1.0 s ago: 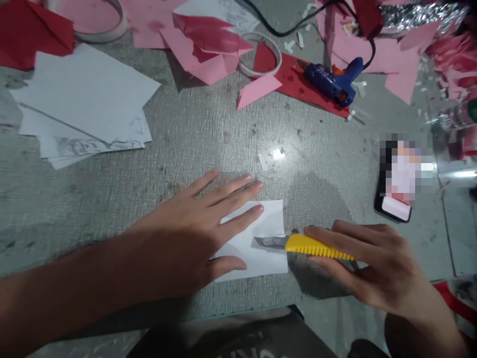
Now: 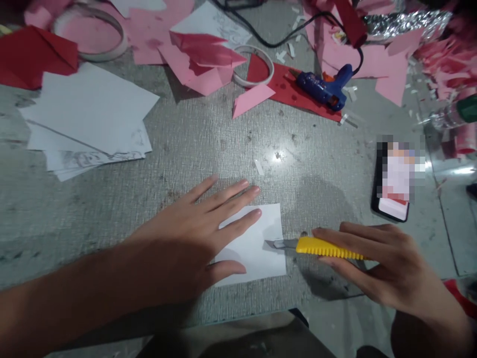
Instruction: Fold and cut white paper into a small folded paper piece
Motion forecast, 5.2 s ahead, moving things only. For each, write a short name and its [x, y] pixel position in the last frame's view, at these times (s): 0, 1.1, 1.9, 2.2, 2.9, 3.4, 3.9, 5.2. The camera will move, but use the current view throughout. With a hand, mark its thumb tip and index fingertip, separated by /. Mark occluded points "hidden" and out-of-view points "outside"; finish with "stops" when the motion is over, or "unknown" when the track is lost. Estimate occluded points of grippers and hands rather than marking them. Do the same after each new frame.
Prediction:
yellow utility knife: [319, 248] [332, 186] [341, 195] stops
white paper with pencil sketch: [246, 245] [251, 245] [260, 232] [258, 238] [249, 260] [252, 258] stops
left hand: [243, 267]/[260, 216] [231, 242]/[253, 228] [249, 262]/[261, 224] [250, 263]/[261, 224] [243, 293]/[261, 254] [244, 289]/[256, 248] [243, 289]/[255, 251] [229, 287]/[255, 255]
right hand: [328, 258]/[313, 237] [330, 217]/[338, 186] [284, 253]/[268, 228] [279, 251]/[265, 223] [271, 277]/[252, 250] [272, 277]/[255, 247] [273, 280]/[255, 248] [273, 284]/[255, 253]

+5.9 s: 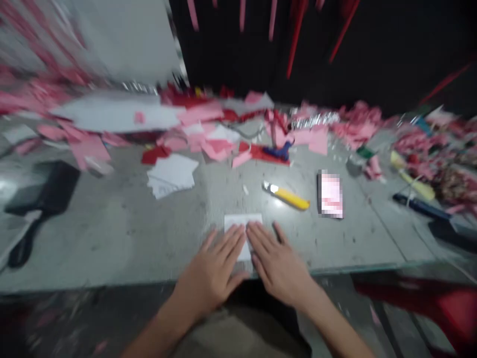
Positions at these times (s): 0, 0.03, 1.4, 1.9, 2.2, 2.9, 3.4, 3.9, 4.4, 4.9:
white paper with pencil sketch: [244, 237] [245, 241] [246, 225] [246, 227] [249, 221] [240, 202] [239, 208] [239, 207] [239, 205] [242, 195]
left hand: [247, 260]/[249, 227] [249, 265]/[250, 227] [246, 267]/[247, 242] [243, 268]/[248, 242] [241, 270]/[250, 253] [246, 184]/[240, 193] [244, 192]/[243, 200] [245, 192]/[242, 199] [245, 190]/[238, 201] [245, 187]/[237, 198]
right hand: [258, 247]/[246, 222] [258, 247]/[245, 222] [259, 248]/[245, 227] [259, 255]/[247, 241] [260, 263]/[249, 248] [244, 191]/[251, 199] [241, 196]/[256, 206] [242, 198]/[250, 205] [242, 197]/[246, 203] [243, 193]/[252, 196]

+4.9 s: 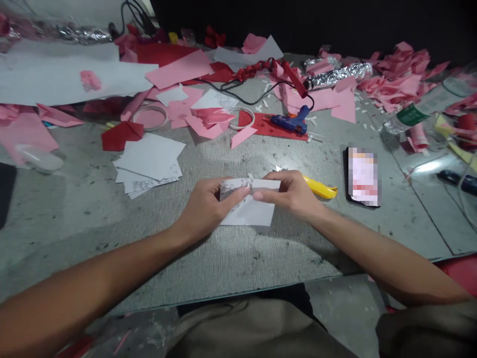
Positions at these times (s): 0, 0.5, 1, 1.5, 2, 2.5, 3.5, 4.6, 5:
white paper with pencil sketch: [248, 202] [249, 202] [251, 199] [244, 195] [246, 192] [237, 190] [239, 186] [226, 186] [228, 180]
plain white paper piece: hidden hidden hidden hidden hidden [269, 184] [268, 179] [274, 173] [273, 173]
left hand: [251, 191]/[241, 206] [251, 189]/[242, 204] [251, 191]/[241, 203] [248, 187]/[240, 200] [249, 190]/[234, 207] [246, 185]/[237, 197] [251, 194]/[245, 202] [248, 191]/[247, 189] [247, 192]/[245, 192]
right hand: [250, 200]/[261, 201] [247, 203]/[260, 209] [249, 200]/[253, 201] [248, 200]/[251, 200] [249, 198]/[252, 198] [251, 194]/[256, 197] [254, 190]/[258, 199] [261, 183]/[264, 194] [261, 185]/[264, 196]

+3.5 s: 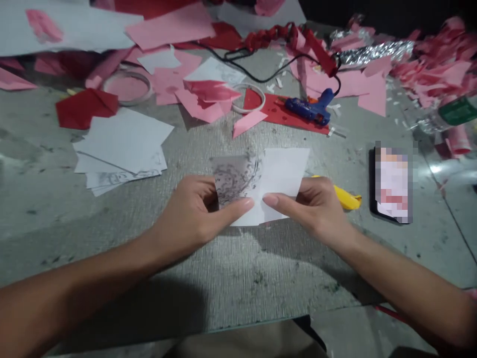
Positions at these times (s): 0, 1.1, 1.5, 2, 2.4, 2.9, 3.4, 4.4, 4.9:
white paper with pencil sketch: [242, 188] [223, 186] [227, 179] [232, 190] [237, 180] [222, 191] [233, 186] [265, 200] [271, 185]
plain white paper piece: [283, 182] [292, 173] [291, 174] [286, 188] [289, 190] [282, 180] [274, 173] hidden hidden
left hand: [259, 201]/[249, 210] [254, 196]/[252, 193] [253, 197]/[249, 196] [256, 195]/[251, 197] [262, 192]/[258, 195] [244, 184]/[250, 184] [236, 194]/[255, 180] [260, 234]/[278, 198] [262, 218]/[251, 199]
right hand: [264, 196]/[267, 208] [274, 187]/[274, 201] [273, 190]/[275, 204] [275, 198]/[274, 211] [279, 196]/[274, 208] [271, 179]/[275, 194] [270, 181]/[270, 144] [301, 177]/[277, 194] [290, 184]/[278, 178]

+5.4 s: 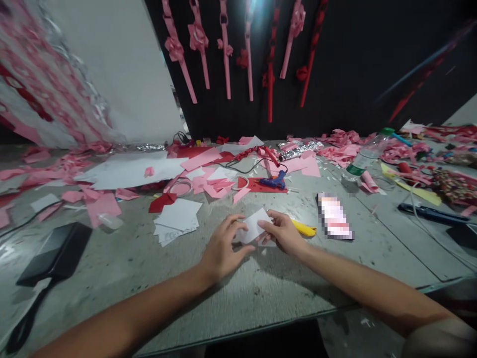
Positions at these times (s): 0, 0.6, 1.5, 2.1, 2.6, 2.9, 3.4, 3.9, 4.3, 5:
white paper with pencil sketch: [254, 226] [249, 225] [252, 225] [251, 228] [252, 229] [252, 230] stops
left hand: [249, 244]/[246, 233] [246, 238]/[244, 235] [243, 233]/[245, 224] [246, 230]/[247, 232] [247, 233]/[247, 226] [247, 230]/[249, 238] [245, 228]/[247, 242] [249, 234]/[247, 246] [247, 232]/[247, 247] [247, 233]/[244, 251]
right hand: [256, 223]/[256, 222] [256, 225]/[255, 221] [253, 237]/[252, 232] [253, 231]/[252, 235] [255, 228]/[252, 237] [255, 228]/[252, 237] [256, 224]/[252, 238] [252, 228]/[253, 244] [255, 226]/[253, 241] [255, 225]/[255, 241]

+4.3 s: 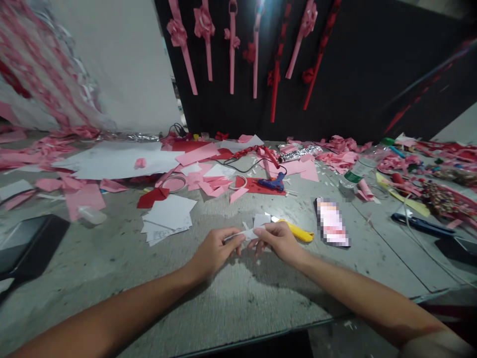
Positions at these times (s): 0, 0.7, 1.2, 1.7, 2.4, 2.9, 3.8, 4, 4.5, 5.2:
left hand: [245, 235]/[243, 250] [245, 235]/[240, 254] [249, 242]/[239, 260] [248, 238]/[243, 255] [245, 244]/[238, 267] [245, 241]/[246, 261] [245, 240]/[235, 260] [250, 243]/[237, 262] [248, 238]/[238, 255] [249, 239]/[237, 256]
right hand: [254, 229]/[251, 244] [254, 228]/[253, 245] [251, 234]/[252, 252] [256, 231]/[254, 248] [258, 234]/[256, 254] [258, 232]/[254, 249] [255, 227]/[257, 249] [254, 229]/[257, 249] [248, 241]/[248, 246] [256, 228]/[258, 247]

